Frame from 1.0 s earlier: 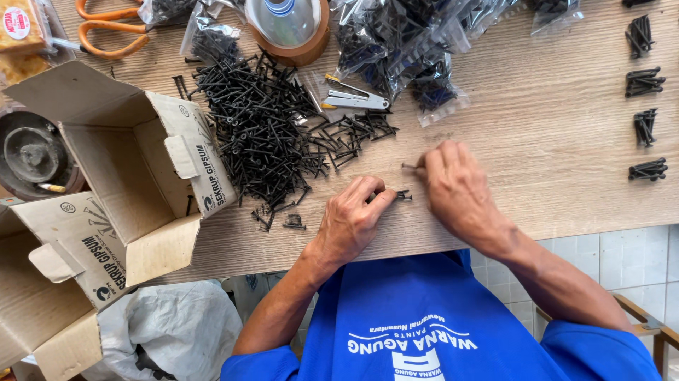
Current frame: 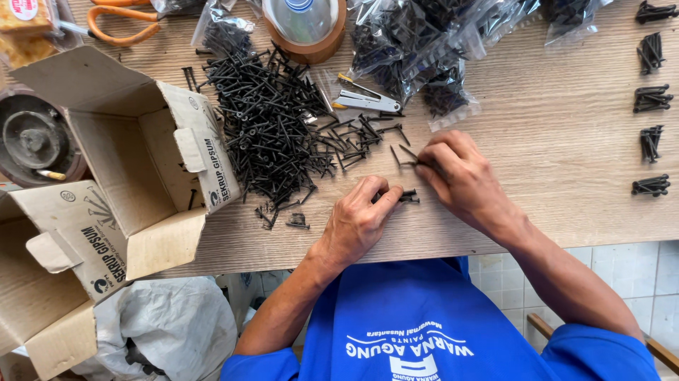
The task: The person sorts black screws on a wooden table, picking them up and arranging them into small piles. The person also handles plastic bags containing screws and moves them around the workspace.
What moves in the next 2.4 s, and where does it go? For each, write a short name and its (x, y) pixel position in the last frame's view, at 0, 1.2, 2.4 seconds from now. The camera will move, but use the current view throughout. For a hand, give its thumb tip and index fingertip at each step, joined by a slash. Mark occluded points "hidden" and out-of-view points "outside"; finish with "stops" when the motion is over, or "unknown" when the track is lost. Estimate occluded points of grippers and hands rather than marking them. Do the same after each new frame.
small bunch of black screws: (417, 163) (424, 175) (417, 178)
right hand: (417, 165)/(421, 159) (436, 179)/(436, 174) (421, 180)/(421, 173)

